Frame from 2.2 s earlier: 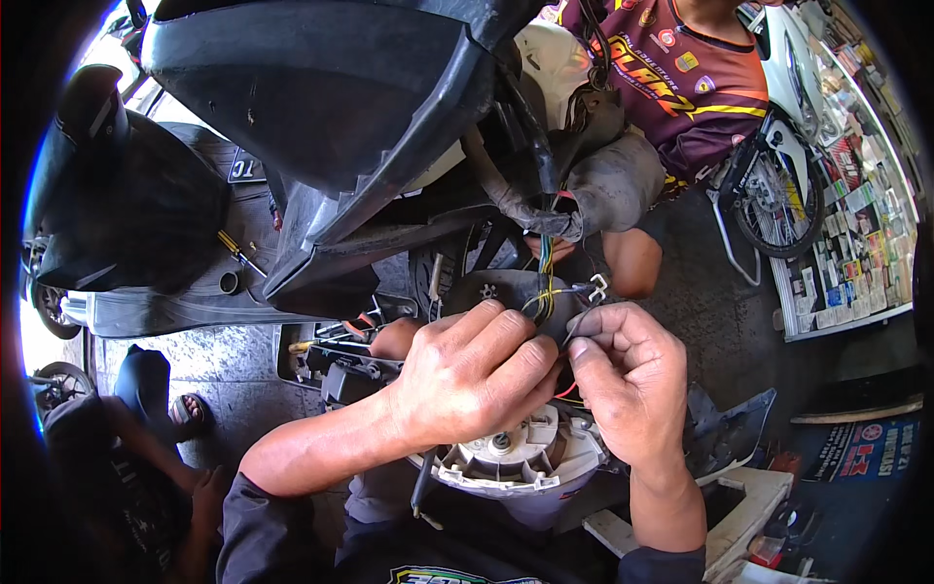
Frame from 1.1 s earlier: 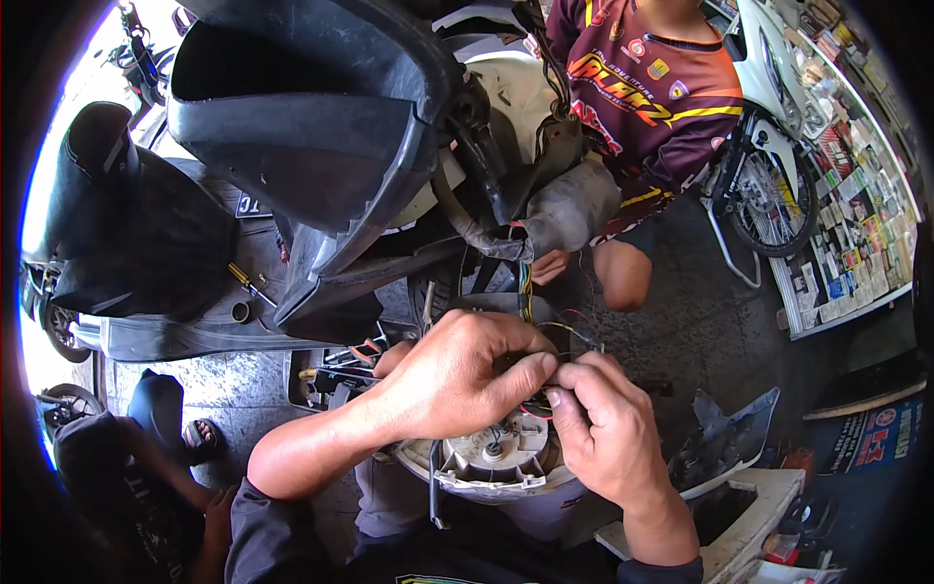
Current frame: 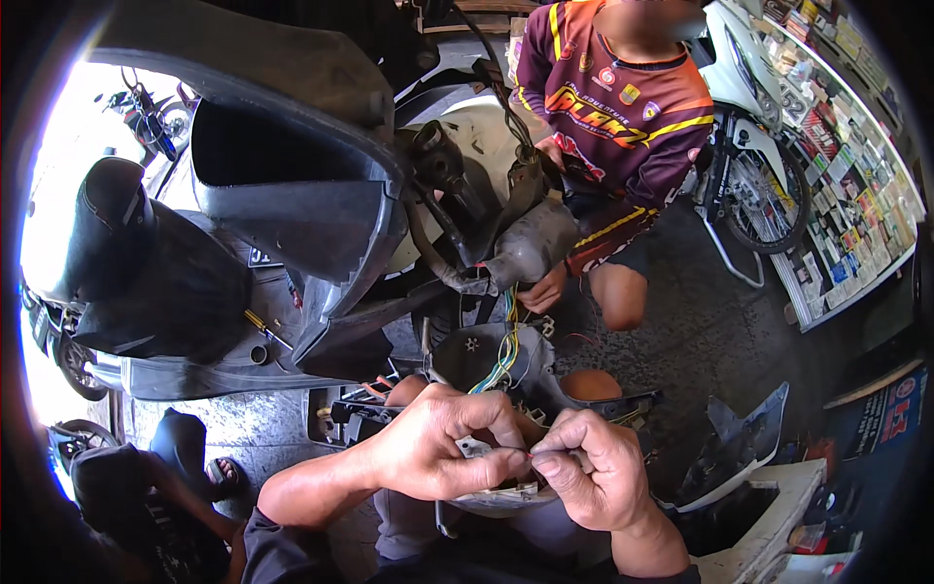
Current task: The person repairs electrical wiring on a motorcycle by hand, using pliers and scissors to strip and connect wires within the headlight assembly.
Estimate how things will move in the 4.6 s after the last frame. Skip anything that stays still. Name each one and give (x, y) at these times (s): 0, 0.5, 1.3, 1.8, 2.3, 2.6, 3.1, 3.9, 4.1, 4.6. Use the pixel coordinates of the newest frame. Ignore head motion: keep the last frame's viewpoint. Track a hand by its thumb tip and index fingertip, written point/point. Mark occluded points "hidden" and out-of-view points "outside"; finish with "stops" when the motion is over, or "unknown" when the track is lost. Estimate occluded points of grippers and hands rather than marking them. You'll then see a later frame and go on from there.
wire bundle with cream plastic connector: (528, 453) (542, 328) (557, 351) (570, 376) (566, 379) (573, 375) (557, 357) (553, 333) (552, 342) (551, 349)
left hand: (519, 462)/(511, 455) (528, 339)/(529, 314) (517, 390)/(520, 373) (539, 409)/(531, 399) (529, 423)/(521, 413) (522, 420)/(523, 411) (526, 397)/(523, 384) (513, 381)/(504, 359) (516, 379)/(511, 360) (516, 392)/(525, 393)
right hand: (533, 461)/(542, 451) (619, 372)/(602, 369) (580, 364)/(537, 357) (573, 383)/(567, 370) (578, 384)/(565, 374) (582, 381)/(569, 372) (562, 361)/(551, 352) (555, 340)/(551, 336) (550, 349)/(548, 343) (550, 358)/(550, 346)

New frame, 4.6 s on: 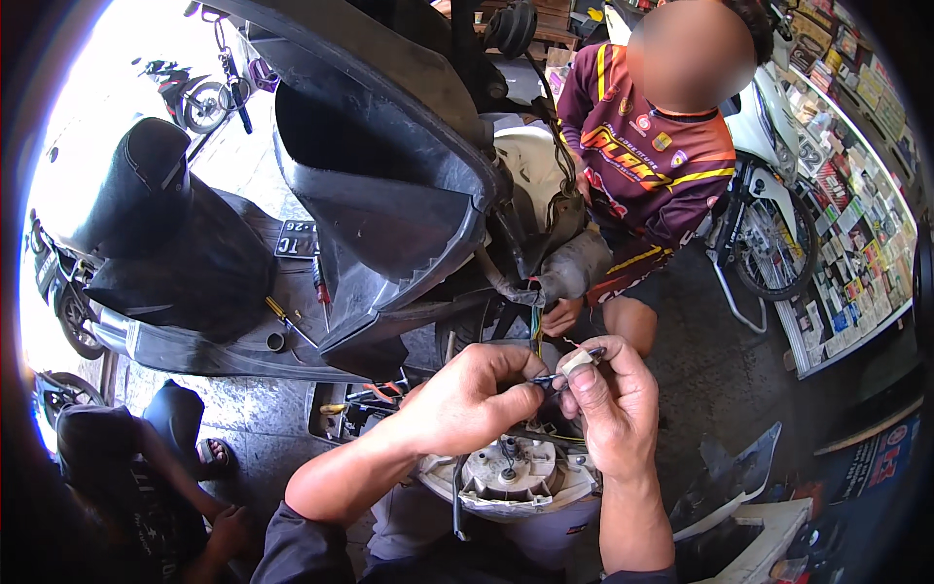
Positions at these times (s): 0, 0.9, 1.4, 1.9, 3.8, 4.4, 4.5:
wire bundle with cream plastic connector: (576, 362) (595, 348) (590, 353) (581, 372) (580, 378) (598, 369) (592, 372)
left hand: (540, 398)/(547, 401) (543, 409)/(547, 399) (551, 395)/(542, 390) (526, 369)/(519, 338) (528, 366)/(522, 318) (536, 361)/(556, 329) (545, 354)/(556, 327)
right hand: (576, 368)/(576, 359) (602, 346)/(600, 349) (597, 355)/(591, 353) (587, 377)/(585, 370) (553, 387)/(551, 377) (574, 387)/(574, 372) (567, 387)/(568, 373)

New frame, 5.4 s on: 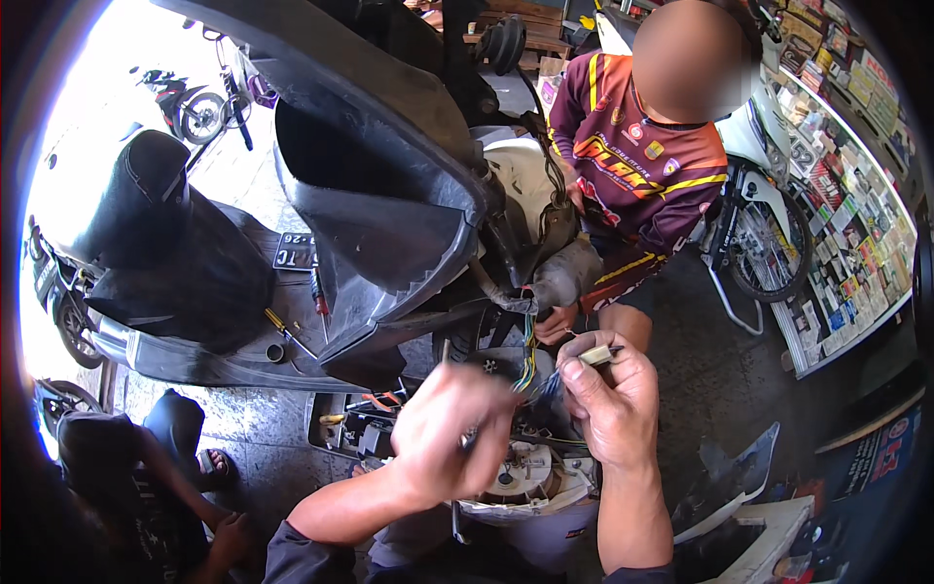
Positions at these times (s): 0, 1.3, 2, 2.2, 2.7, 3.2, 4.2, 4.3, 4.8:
wire bundle with cream plastic connector: (595, 356) (573, 373) (594, 341) (593, 335) (585, 349) (558, 339) (577, 355) (589, 346) (615, 333)
left hand: (497, 408)/(508, 392) (525, 323)/(531, 343) (553, 446)/(554, 415) (530, 475)/(527, 462) (537, 374)/(528, 368) (536, 380)/(529, 392) (536, 365)/(529, 365) (530, 367)/(522, 364) (473, 498)/(464, 486)
right hand: (572, 361)/(572, 352) (550, 367)/(572, 360) (568, 349)/(565, 345) (569, 345)/(566, 339) (553, 377)/(561, 343) (553, 348)/(561, 332) (548, 369)/(553, 359) (552, 352)/(557, 354) (586, 329)/(584, 337)

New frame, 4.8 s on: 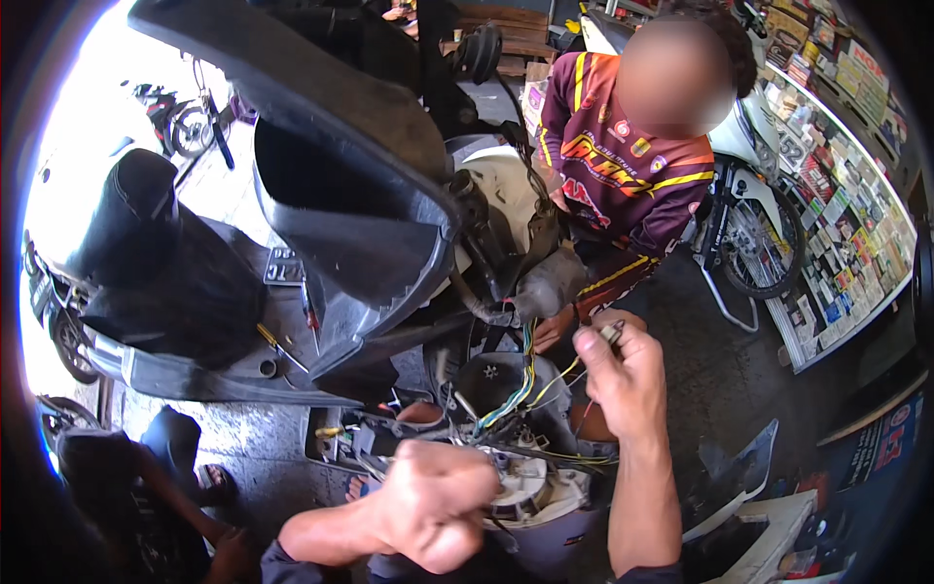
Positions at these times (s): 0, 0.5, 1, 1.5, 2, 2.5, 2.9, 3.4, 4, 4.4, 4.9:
wire bundle with cream plastic connector: (607, 334) (591, 345) (572, 343) (566, 335) (564, 348) (564, 349) (552, 341) (555, 347) (562, 351) (572, 356) (574, 363)
left hand: (465, 503)/(457, 491) (287, 445)/(285, 447) (284, 429)/(284, 424) (553, 397)/(554, 394) (550, 404)/(551, 387) (552, 401)/(550, 399) (551, 389)/(556, 378) (555, 393)/(559, 389) (552, 397)/(554, 396) (558, 395)/(554, 398) (574, 402)/(570, 414)
right hand: (577, 331)/(576, 339) (602, 336)/(570, 350) (585, 332)/(553, 338) (624, 318)/(595, 311) (569, 391)/(579, 380) (592, 394)/(587, 389) (596, 411)/(606, 394) (573, 402)/(579, 392) (564, 408)/(562, 397) (589, 399)/(581, 377) (595, 403)/(590, 383)

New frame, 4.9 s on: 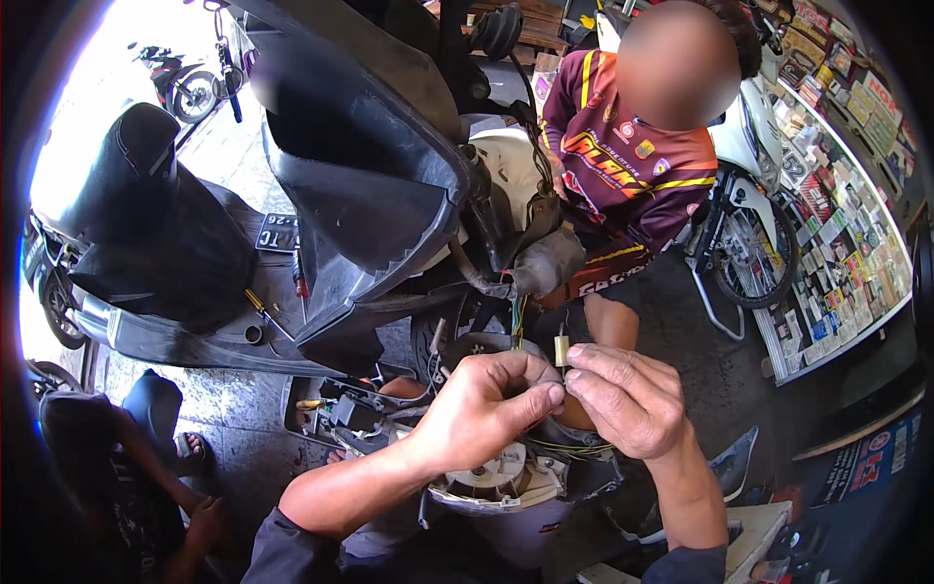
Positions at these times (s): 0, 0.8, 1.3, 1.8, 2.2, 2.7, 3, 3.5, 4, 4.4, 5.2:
wire bundle with cream plastic connector: (562, 350) (558, 352) (570, 379) (576, 360) (580, 365) (563, 372) (563, 360) (567, 374) (609, 366) (623, 350) (617, 355)
left hand: (560, 390)/(555, 402) (552, 387)/(554, 390) (553, 399)/(554, 391) (563, 398)/(567, 393) (567, 401)/(568, 398) (554, 391)/(553, 389) (558, 385)/(552, 393) (560, 394)/(559, 397) (580, 392)/(575, 384) (594, 379)/(593, 382) (352, 393)/(348, 404)
right hand: (581, 392)/(578, 371) (569, 390)/(575, 378) (570, 399)/(575, 397) (589, 397)/(582, 385) (589, 399)/(590, 386) (567, 410)/(570, 389) (580, 400)/(574, 385) (570, 410)/(577, 392) (612, 388)/(613, 389) (623, 386)/(639, 366) (625, 383)/(623, 383)

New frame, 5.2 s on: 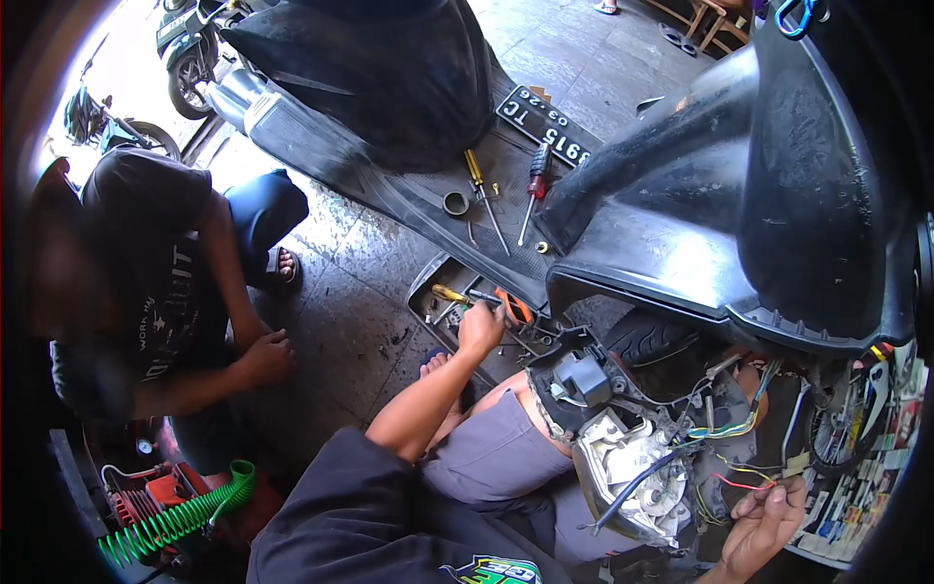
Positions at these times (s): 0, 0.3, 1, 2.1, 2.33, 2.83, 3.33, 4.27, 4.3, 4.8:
wire bundle with cream plastic connector: (795, 466) (778, 472) (813, 456) (787, 452) (786, 454) (784, 458) (772, 478) (776, 453) (777, 454) (774, 460)
orange-handled pliers: (511, 307) (514, 317) (536, 409) (743, 505) (743, 503) (740, 508) (712, 529) (717, 512) (717, 512) (703, 521)
left hand: (501, 307)/(487, 313) (511, 304)/(504, 305) (551, 427)/(510, 404) (763, 461)/(743, 472) (763, 461)/(741, 473) (760, 468)/(745, 472) (747, 478)/(751, 469) (760, 458)/(748, 463) (760, 458)/(747, 463) (754, 466)/(747, 465)
right hand: (781, 488)/(774, 483) (769, 487)/(756, 486) outside/(731, 542) (741, 542)/(765, 523) (748, 538)/(767, 522) (750, 542)/(762, 533) (705, 579)/(698, 568) (703, 554)/(731, 529) (702, 554)/(730, 529) (693, 562)/(707, 538)

